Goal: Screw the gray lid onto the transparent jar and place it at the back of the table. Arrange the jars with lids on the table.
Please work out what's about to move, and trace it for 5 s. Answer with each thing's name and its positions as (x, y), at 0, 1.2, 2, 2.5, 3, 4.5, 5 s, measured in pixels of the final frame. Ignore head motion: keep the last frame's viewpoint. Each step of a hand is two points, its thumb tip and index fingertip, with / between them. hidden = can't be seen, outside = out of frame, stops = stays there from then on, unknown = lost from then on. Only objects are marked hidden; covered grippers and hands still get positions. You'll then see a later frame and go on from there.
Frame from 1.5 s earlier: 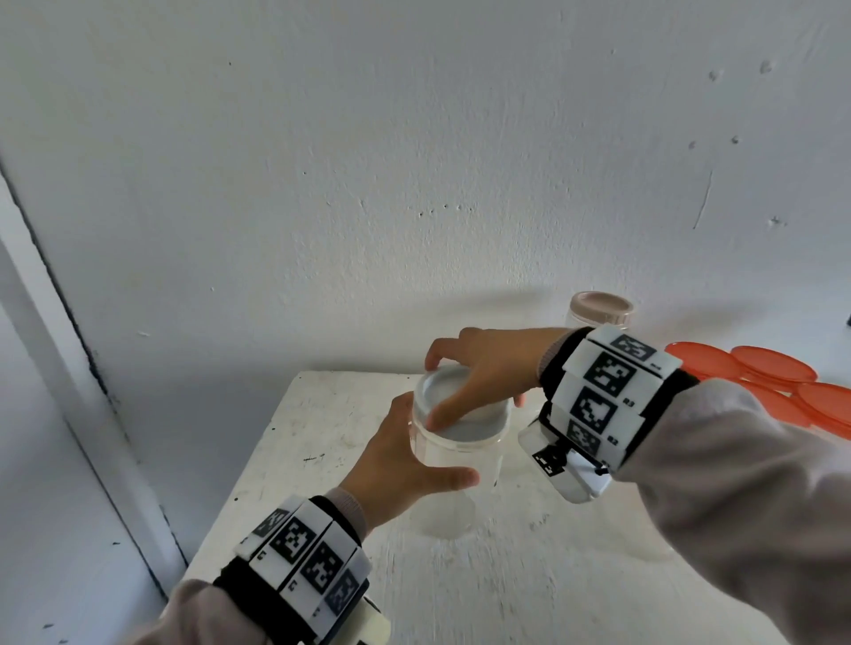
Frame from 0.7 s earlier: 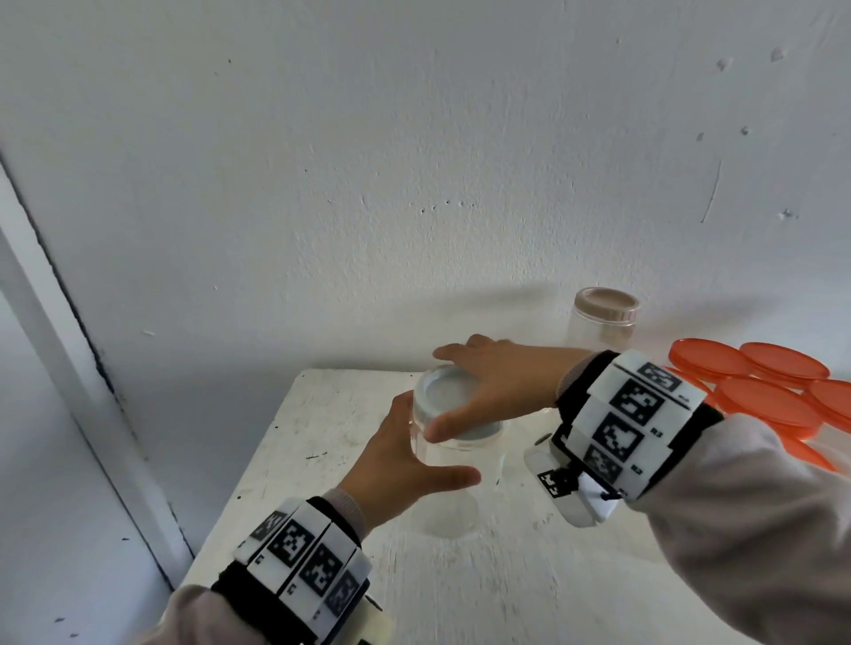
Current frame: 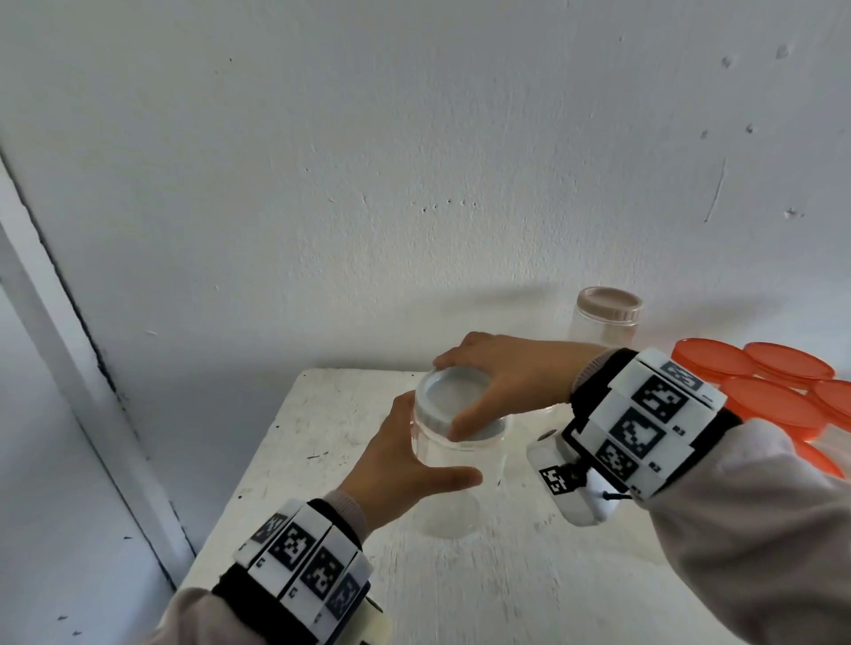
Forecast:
gray lid: (459, 403) (456, 400) (453, 402) (452, 412) hidden (385, 297) (386, 291)
transparent jar for the gray lid: (456, 459) (455, 460) (454, 458) (452, 466) hidden (388, 333) (390, 332)
clear jar with pink lid: (605, 327) (605, 327) (605, 327) (604, 329) (603, 329) (441, 325) (441, 323)
left hand: (484, 471)/(441, 392) (485, 470)/(445, 392) (488, 471)/(443, 395) (484, 498)/(442, 393) unknown
right hand: (438, 433)/(431, 367) (433, 432)/(432, 350) (417, 428)/(422, 362) (496, 316)/(507, 285) (573, 302)/(618, 299) (445, 310)/(437, 283) (566, 326)/(547, 287)

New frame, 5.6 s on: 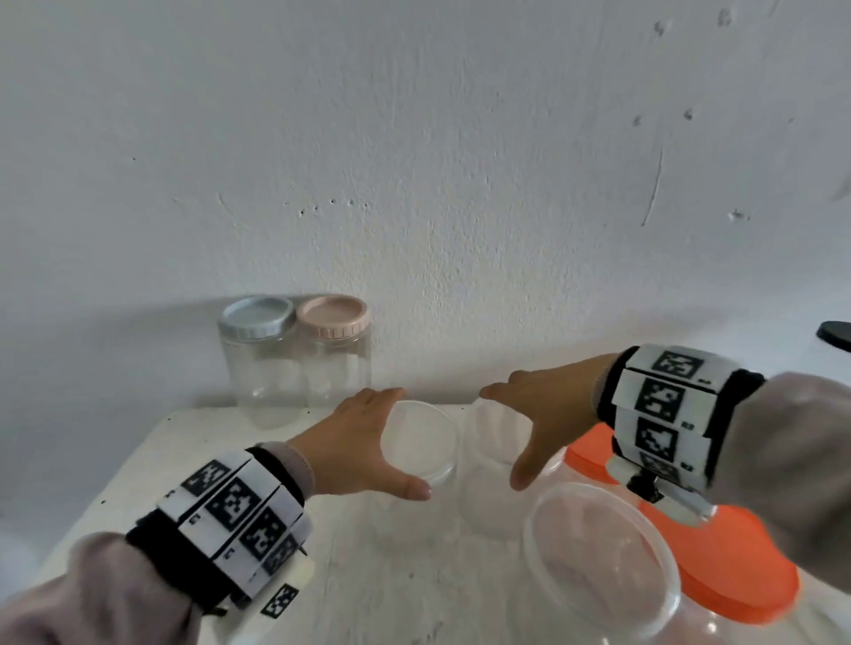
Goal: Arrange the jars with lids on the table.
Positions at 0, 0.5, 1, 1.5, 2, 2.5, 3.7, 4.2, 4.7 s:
small jar with clear lid: (415, 468) (429, 402) (423, 379) (422, 377) stops
small jar with clear lid: (505, 463) (506, 389) (491, 376) stops
large jar with clear lid: (594, 585) (594, 585) (594, 585) (594, 585) (594, 585) (582, 583) (445, 294) (447, 294) (456, 299)
clear jar with orange lid: (718, 579) (718, 579) (718, 579) (718, 579) (718, 579) (692, 576) (717, 450) (618, 398) (643, 400)
left hand: (433, 489)/(405, 383) (448, 407)/(409, 338) (440, 376)/(405, 333) (435, 371)/(403, 330) (544, 442)/(532, 383) (609, 644)/(588, 457) (475, 287)/(406, 254) (476, 288)/(403, 246) (650, 429)/(555, 314)
right hand: (507, 491)/(478, 397) (496, 400)/(488, 342) (476, 375)/(481, 333) (469, 371)/(474, 330) (574, 385)/(547, 324) (675, 567)/(686, 458) (735, 501)/(710, 370) (599, 402)/(634, 337) (843, 520)/outside

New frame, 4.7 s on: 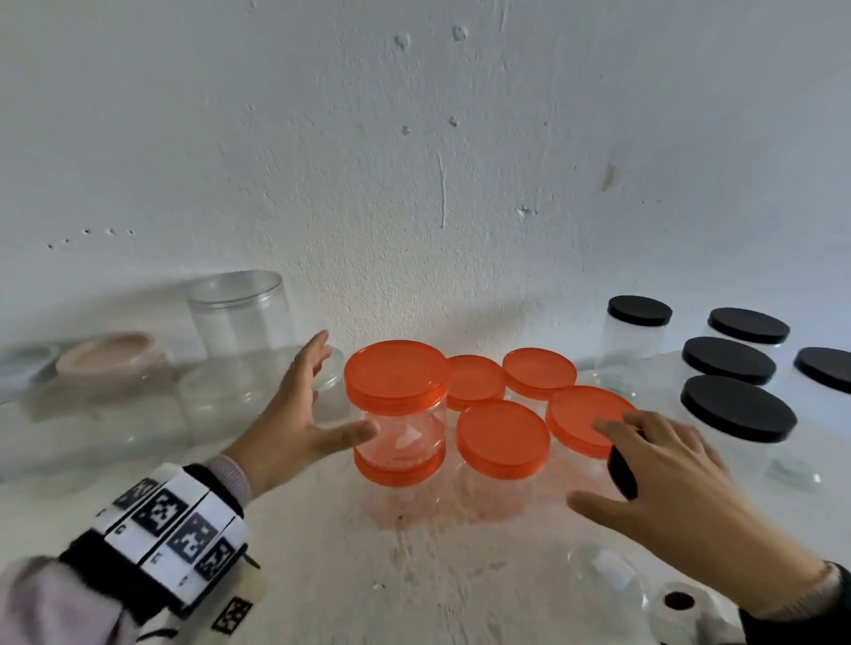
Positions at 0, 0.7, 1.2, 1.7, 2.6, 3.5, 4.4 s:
clear jar with orange lid: (398, 403) (398, 403) (399, 402) (394, 388) (396, 386) (387, 353) (384, 335)
clear jar with orange lid: (402, 479) (406, 478) (406, 476) (403, 457) (402, 456) (392, 413) (388, 391)
clear jar with orange lid: (471, 395) (471, 395) (471, 395) (471, 395) (471, 395) (470, 404) (456, 379)
clear jar with orange lid: (500, 464) (500, 464) (500, 464) (500, 464) (482, 347) (469, 346) (455, 326)
tall jar with black lid: (632, 525) outside (817, 465) (837, 466) stops
left hand: (374, 435)/(328, 327) (421, 475)/(379, 386) (427, 479)/(374, 395) (425, 461)/(373, 396) (429, 457)/(369, 402) (413, 406)/(349, 385) (397, 385)/(351, 376)
right hand: (557, 487)/(582, 406) (848, 488)/outside (802, 448)/(826, 396) (533, 442)/(539, 377) (454, 360)/(484, 302) (460, 403)/(505, 378) (459, 374)/(482, 367)

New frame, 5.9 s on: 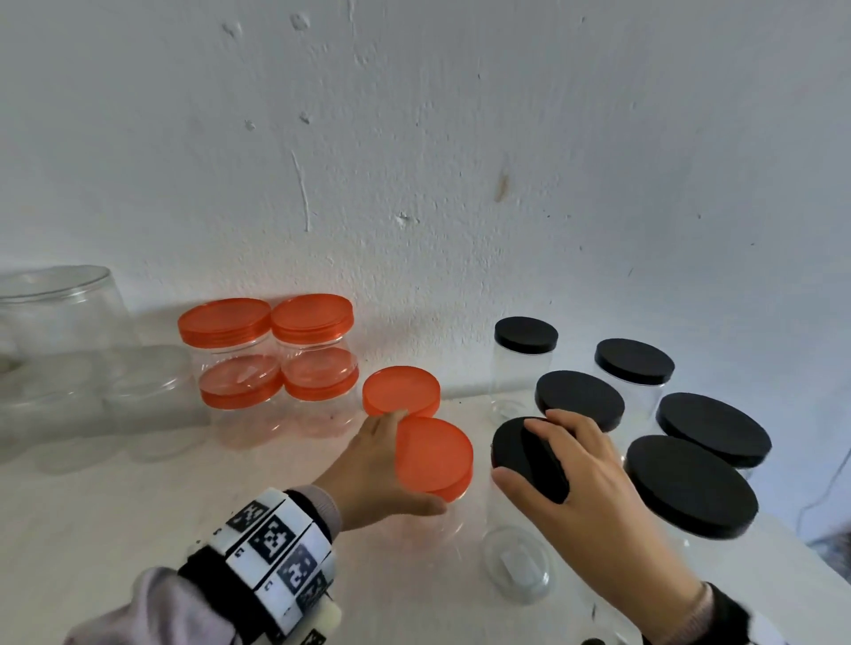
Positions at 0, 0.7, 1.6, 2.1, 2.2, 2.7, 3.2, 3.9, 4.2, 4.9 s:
clear jar with orange lid: (400, 404) (400, 404) (397, 396) (396, 385) (395, 385) (409, 386) stops
clear jar with orange lid: (428, 481) (403, 351) (395, 340) (394, 331) (394, 331) (402, 317) stops
tall jar with black lid: (669, 539) (669, 539) (669, 539) (669, 539) (669, 539) (669, 539) (669, 539) (659, 532) (663, 525) (660, 508)
tall jar with black lid: (524, 508) (527, 503) (526, 500) (527, 495) (527, 495) (473, 459) (450, 439) (466, 393) (472, 385) (475, 356)
left hand: (451, 504)/(410, 401) (430, 354)/(375, 298) (420, 400)/(380, 391) (401, 388)/(362, 375) (400, 390)/(362, 374) (433, 454)/(422, 404) (459, 450)/(445, 378) (482, 393)/(441, 343) (496, 375)/(455, 324) (487, 346)/(460, 320)
right hand: (492, 472)/(516, 414) (495, 477)/(512, 408) (488, 479)/(505, 410) (497, 472)/(508, 405) (501, 480)/(507, 404) (438, 437)/(453, 383) (436, 413)/(461, 354) (634, 479)/(640, 422) (646, 487)/(638, 423) (615, 479)/(623, 394)

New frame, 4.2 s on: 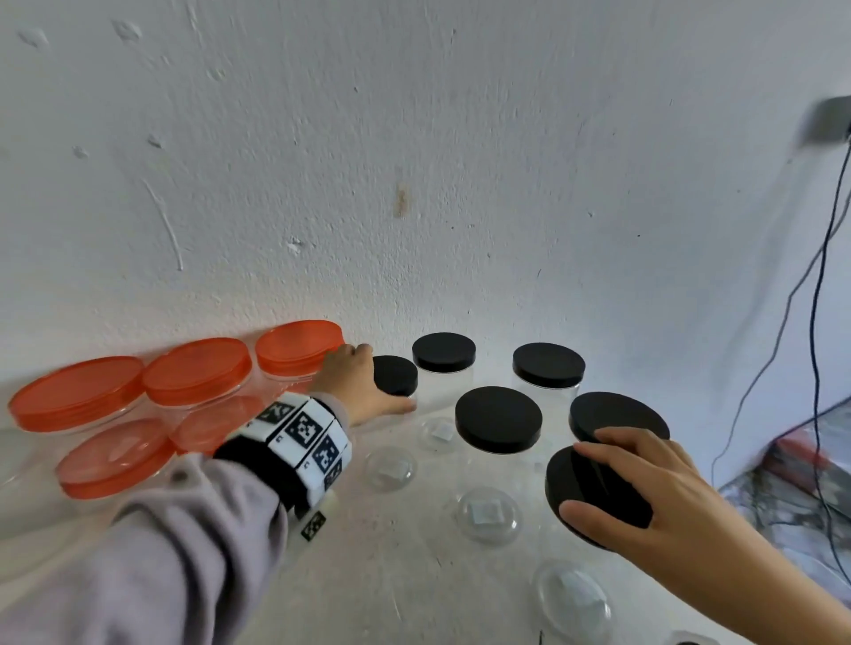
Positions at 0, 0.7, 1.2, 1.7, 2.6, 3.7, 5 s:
tall jar with black lid: (443, 391) (443, 391) (443, 391) (441, 369) (431, 344) stops
tall jar with black lid: (588, 545) (584, 526) (585, 529) (588, 530) (589, 532) (440, 420) (440, 420)
tall jar with black lid: (390, 419) (388, 387) (379, 353) stops
tall jar with black lid: (493, 465) (493, 465) (493, 465) (493, 465) (502, 458) (379, 443) (385, 442)
tall jar with black lid: (617, 428) (617, 428) (617, 428) (617, 428) (617, 428) (617, 428) (572, 331)
left hand: (416, 402)/(370, 351) (406, 369)/(376, 345) (426, 373)/(406, 327) (460, 358)/(432, 331) (511, 456)/(530, 389) (399, 423)/(384, 375) (401, 418)/(378, 364)
right hand: (564, 515)/(554, 437) (535, 508)/(536, 411) (562, 528)/(550, 463) (559, 525)/(552, 463) (588, 544)/(548, 425) (480, 398)/(503, 349) (560, 327)/(571, 297)

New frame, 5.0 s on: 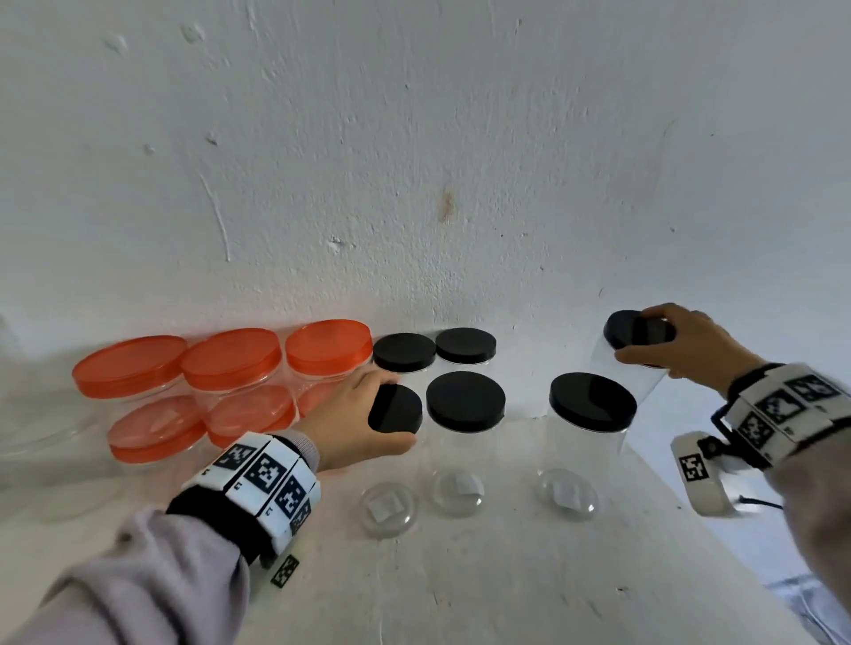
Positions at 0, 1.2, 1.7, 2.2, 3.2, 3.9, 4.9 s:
tall jar with black lid: (463, 444) (463, 444) (463, 444) (463, 444) (484, 423) stops
tall jar with black lid: (391, 460) (400, 451) (399, 454) (399, 455) (424, 430) (431, 429) (432, 431)
tall jar with black lid: (582, 447) (582, 447) (573, 431) (550, 409) (562, 404) stops
tall jar with black lid: (625, 366) (536, 363) (580, 339) stops
left hand: (415, 435)/(402, 374) (418, 435)/(401, 376) (416, 434)/(400, 373) (414, 433)/(397, 370) (446, 407)/(395, 354) (453, 403)/(395, 350) (441, 401)/(389, 347)
right hand: (613, 357)/(633, 324) (531, 354)/(514, 322) (570, 417)/(548, 377) (544, 392)/(538, 346) (460, 405)/(471, 359) (503, 381)/(513, 339) (544, 383)/(552, 333)

